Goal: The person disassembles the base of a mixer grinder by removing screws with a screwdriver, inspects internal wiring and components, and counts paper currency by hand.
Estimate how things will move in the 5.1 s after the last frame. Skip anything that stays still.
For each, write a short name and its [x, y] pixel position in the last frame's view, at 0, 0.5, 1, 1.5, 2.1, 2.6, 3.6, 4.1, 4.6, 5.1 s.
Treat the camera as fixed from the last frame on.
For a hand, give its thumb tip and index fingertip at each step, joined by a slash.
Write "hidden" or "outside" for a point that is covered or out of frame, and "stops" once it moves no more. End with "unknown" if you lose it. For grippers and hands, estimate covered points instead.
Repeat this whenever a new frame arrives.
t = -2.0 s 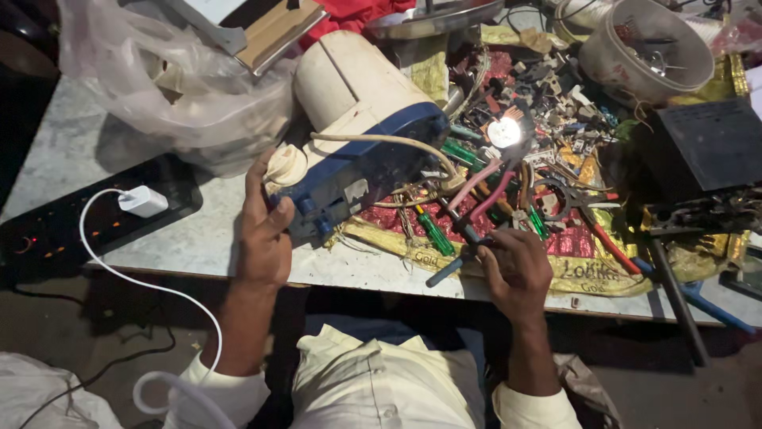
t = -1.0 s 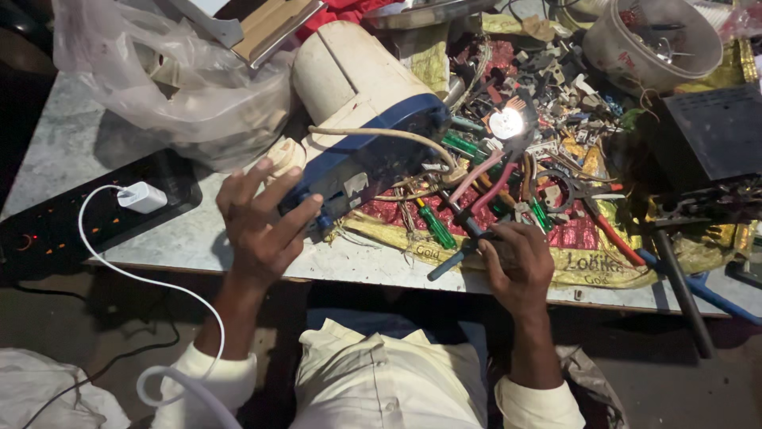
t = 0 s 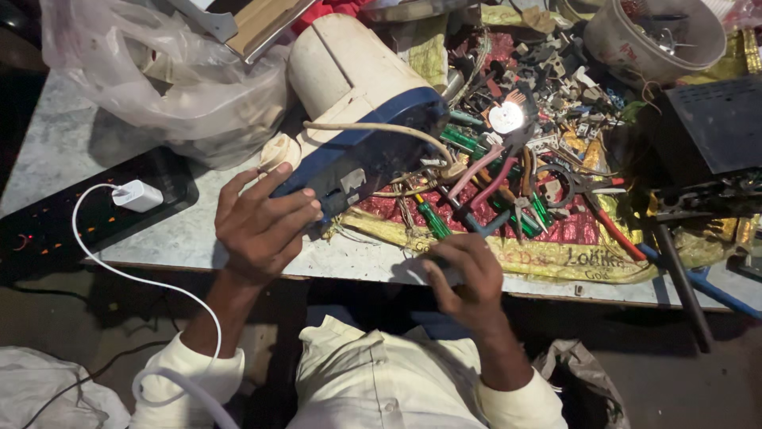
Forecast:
blue and white mixer grinder: [355, 122] [355, 122] [355, 122] [357, 130] [349, 114] [343, 99] [342, 96] [331, 93] [340, 77] [346, 119]
left hand: [305, 220]/[315, 207] [297, 212]/[303, 202] [326, 230]/[274, 190] [317, 224]/[271, 147] [329, 169]/[260, 98] [318, 143]/[247, 85] [309, 131]/[242, 65] [286, 125]/[217, 52] [294, 97]/[229, 36] [315, 166]/[260, 122]
right hand: [424, 260]/[436, 247] [393, 273]/[399, 257] [375, 276]/[381, 255] [351, 297]/[354, 278] [372, 300]/[373, 281] [382, 299]/[386, 279] [410, 290]/[414, 269] [417, 290]/[423, 271] [420, 289]/[424, 269] [445, 271]/[468, 242]

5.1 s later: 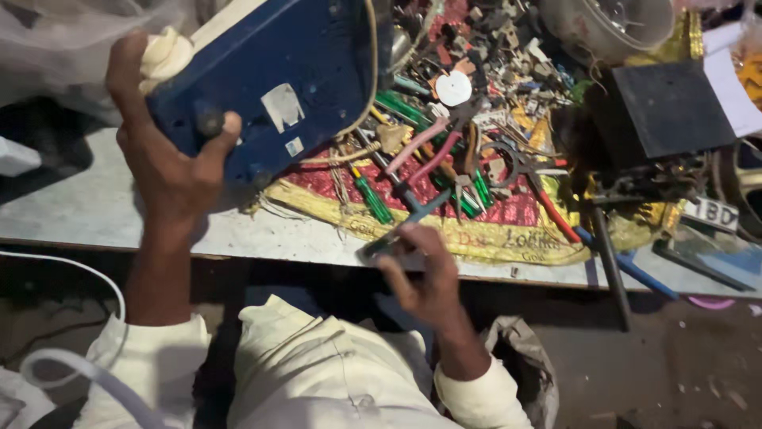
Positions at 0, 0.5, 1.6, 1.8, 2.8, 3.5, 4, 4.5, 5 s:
blue and white mixer grinder: [264, 74] [265, 82] [230, 70] [241, 72] [231, 76] [256, 87] [256, 87] [256, 87] [261, 137]
long yellow screwdriver with green handle: hidden [412, 151] [444, 159] [458, 170] [627, 158] [419, 249] [319, 272] [325, 284] [299, 240]
blue T-handle socket wrench: [418, 212] [418, 212] [445, 201] [466, 214] stops
left hand: [231, 131]/[146, 66] [235, 165]/[147, 119] [200, 146]/[109, 83] [218, 148]/[120, 94] [213, 148]/[111, 91] [210, 179]/[113, 154] [209, 221]/[215, 200] [194, 208]/[201, 205] [236, 159]/[180, 114]
right hand: [381, 257]/[406, 227] [520, 220]/[567, 202] [492, 194]/[496, 187] [465, 210]/[476, 187] [748, 166]/[726, 151] [457, 304]/[457, 276] [373, 330]/[373, 303] [385, 333]/[372, 321] [356, 313]/[349, 288]

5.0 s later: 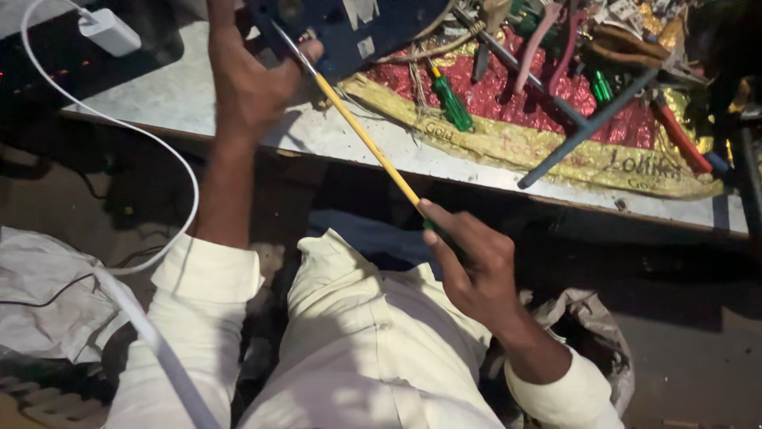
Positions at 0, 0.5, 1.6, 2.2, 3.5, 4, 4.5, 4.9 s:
blue and white mixer grinder: [345, 24] [342, 35] outside outside outside outside outside outside
long yellow screwdriver with green handle: [375, 149] [364, 133] [404, 160] [411, 171] [476, 209] [513, 217] [505, 124] [506, 65]
left hand: [315, 56]/outside [306, 21]/outside [306, 12]/outside [328, 20]/outside [361, 49]/outside [378, 47]/outside outside outside
right hand: [431, 232]/[427, 201] [417, 216]/[410, 179] [451, 244]/[452, 206] [468, 287]/[483, 228] [567, 286]/[558, 272] [609, 295]/[600, 273] [599, 184]/[575, 182] [592, 153]/[624, 94]

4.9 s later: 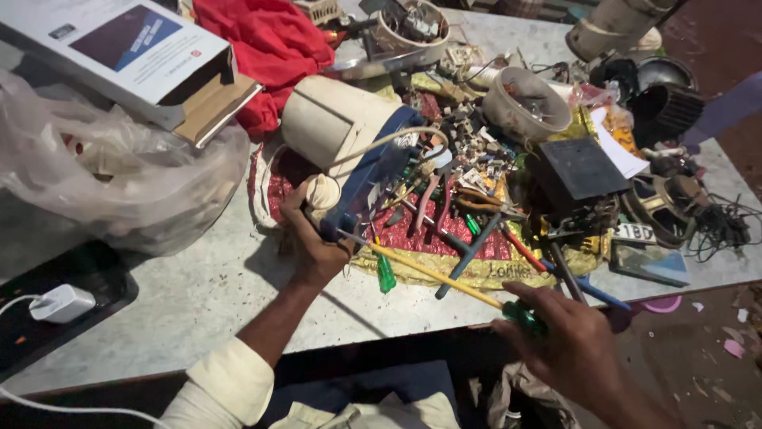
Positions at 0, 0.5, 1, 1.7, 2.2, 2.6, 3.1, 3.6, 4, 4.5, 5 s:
long yellow screwdriver with green handle: [443, 279] [437, 287] [433, 288] [440, 300] [437, 292] [438, 297] [428, 300] [425, 299] [422, 298] [419, 304] [430, 317]
left hand: [354, 218]/[304, 184] [352, 220]/[298, 187] [350, 225]/[292, 188] [378, 271]/[383, 272] [388, 276]/[393, 269] [398, 282]/[396, 271] [391, 289]/[388, 273] [400, 278]/[398, 268] [399, 277]/[393, 266] [379, 287]/[377, 264] [355, 274]/[359, 258]
right hand: [508, 319]/[509, 288] [496, 337]/[504, 302] [491, 337]/[502, 307] [513, 351]/[499, 331] [510, 340]/[509, 315] [506, 340]/[497, 300] [494, 341]/[483, 311] [497, 347]/[480, 305] [487, 342]/[472, 309] [482, 353]/[469, 323] [491, 361]/[483, 335]

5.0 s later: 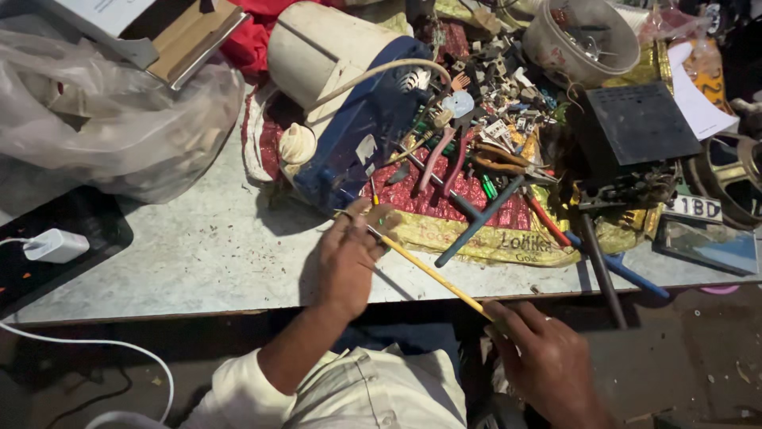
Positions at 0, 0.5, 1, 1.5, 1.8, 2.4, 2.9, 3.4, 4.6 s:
blue and white mixer grinder: [345, 95] [345, 95] [345, 95] [358, 105] [355, 106] [354, 106] [356, 107] [358, 108] [360, 117]
long yellow screwdriver with green handle: [435, 275] [462, 286] [435, 275] [425, 273] [423, 279] [422, 273] [425, 267] [423, 271] [428, 274]
left hand: [359, 220]/[367, 203] [344, 224]/[345, 213] [331, 241]/[318, 227] [339, 223]/[276, 162] [342, 222]/[288, 175] [349, 221]/[280, 178] [348, 219]/[282, 177] [349, 220]/[289, 178] [349, 220]/[288, 181]
right hand: [494, 331]/[490, 303] [518, 344]/[508, 310] [480, 326]/[479, 302] [469, 312]/[465, 291] [469, 313]/[455, 307] [466, 318]/[463, 294] [472, 318]/[465, 289] [466, 316]/[460, 288] [481, 311]/[465, 293]

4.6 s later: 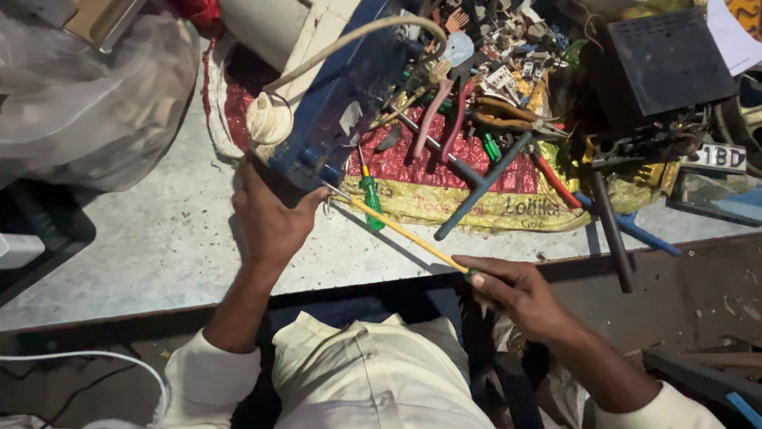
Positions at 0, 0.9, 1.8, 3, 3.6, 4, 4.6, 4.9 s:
blue and white mixer grinder: [326, 67] [316, 65] [284, 63] [283, 91] [302, 64] [301, 47] [300, 43] [304, 41]
long yellow screwdriver with green handle: [419, 242] [415, 238] [401, 243] [377, 248] [382, 250] [369, 243] [370, 230] [378, 238]
left hand: [328, 189]/[252, 148] [311, 175]/[237, 141] [219, 100]/[174, 71] [224, 124]/[156, 94] [253, 122]/[191, 93] [256, 121]/[202, 96] [255, 122]/[203, 99] [259, 116]/[202, 86]
right hand: [475, 279]/[459, 260] [484, 294]/[466, 267] [469, 308]/[452, 273] [444, 306]/[419, 268] [429, 302]/[407, 267] [431, 313]/[401, 259] [444, 306]/[406, 252] [434, 304]/[412, 251]

